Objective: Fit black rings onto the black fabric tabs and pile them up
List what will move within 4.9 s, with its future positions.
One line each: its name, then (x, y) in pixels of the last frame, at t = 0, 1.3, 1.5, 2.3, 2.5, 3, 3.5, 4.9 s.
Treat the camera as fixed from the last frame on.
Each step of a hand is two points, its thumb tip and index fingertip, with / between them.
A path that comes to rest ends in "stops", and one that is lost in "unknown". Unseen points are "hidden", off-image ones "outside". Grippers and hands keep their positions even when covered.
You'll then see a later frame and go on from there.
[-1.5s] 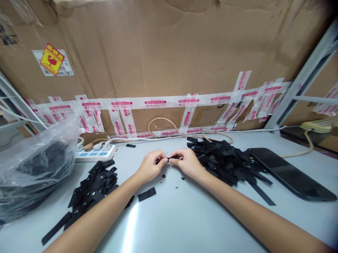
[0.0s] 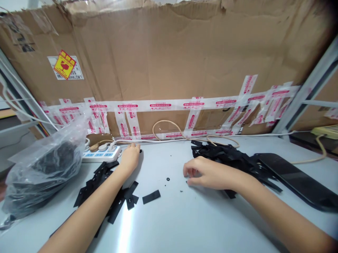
long black fabric tab: (140, 151) (163, 159) (166, 157) (175, 158) (173, 161) (179, 159) (181, 164) (175, 161)
small black ring: (186, 182) (184, 178) hidden hidden hidden hidden (177, 161) hidden
left hand: (133, 153)/(139, 150) (163, 154)/(159, 155) (165, 152)/(161, 153) (175, 148)/(172, 159) (177, 157)/(170, 157) (172, 159)/(174, 159) (178, 161)/(177, 162) (177, 157)/(175, 163)
right hand: (190, 182)/(187, 181) (191, 178)/(189, 183) (185, 170)/(183, 174) (181, 153)/(182, 153) (180, 153)/(181, 154) (188, 147)/(189, 148) (178, 161)/(177, 162) (177, 160)/(177, 161)

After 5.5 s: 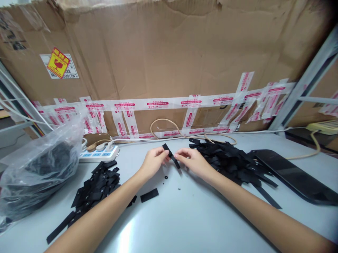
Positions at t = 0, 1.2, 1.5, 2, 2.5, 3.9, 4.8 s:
long black fabric tab: (171, 156) (172, 159) (174, 160) (172, 158) (172, 160) (211, 143) hidden
short black fabric tab: (149, 195) (149, 195) (149, 195) (149, 195) (149, 195) (149, 196) (162, 170)
small black ring: (166, 176) (174, 153) hidden hidden hidden hidden hidden
left hand: (169, 151)/(169, 158) (170, 154)/(169, 160) (174, 156)/(172, 163) (172, 156)/(172, 164) (172, 157)/(171, 163) (148, 197)/(143, 190) (165, 173)/(162, 174)
right hand: (174, 158)/(174, 160) (175, 152)/(174, 156) (175, 153)/(174, 155) (174, 154)/(172, 157) (173, 155)/(171, 157) (213, 144)/(209, 143) (167, 180)/(164, 169)

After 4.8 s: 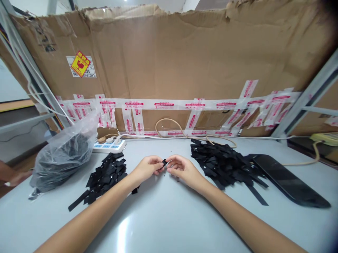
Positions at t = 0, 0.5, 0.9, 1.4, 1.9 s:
short black fabric tab: (164, 164) (170, 161) (168, 162) (168, 163) (172, 161)
left hand: (167, 165)/(164, 167) (170, 161)/(168, 164) (167, 165)/(170, 159) (166, 165)/(169, 164) (167, 159)/(168, 164)
right hand: (168, 171)/(166, 162) (171, 158)/(169, 159) (167, 166)/(166, 154) (165, 168)/(164, 163) (171, 163)/(171, 161)

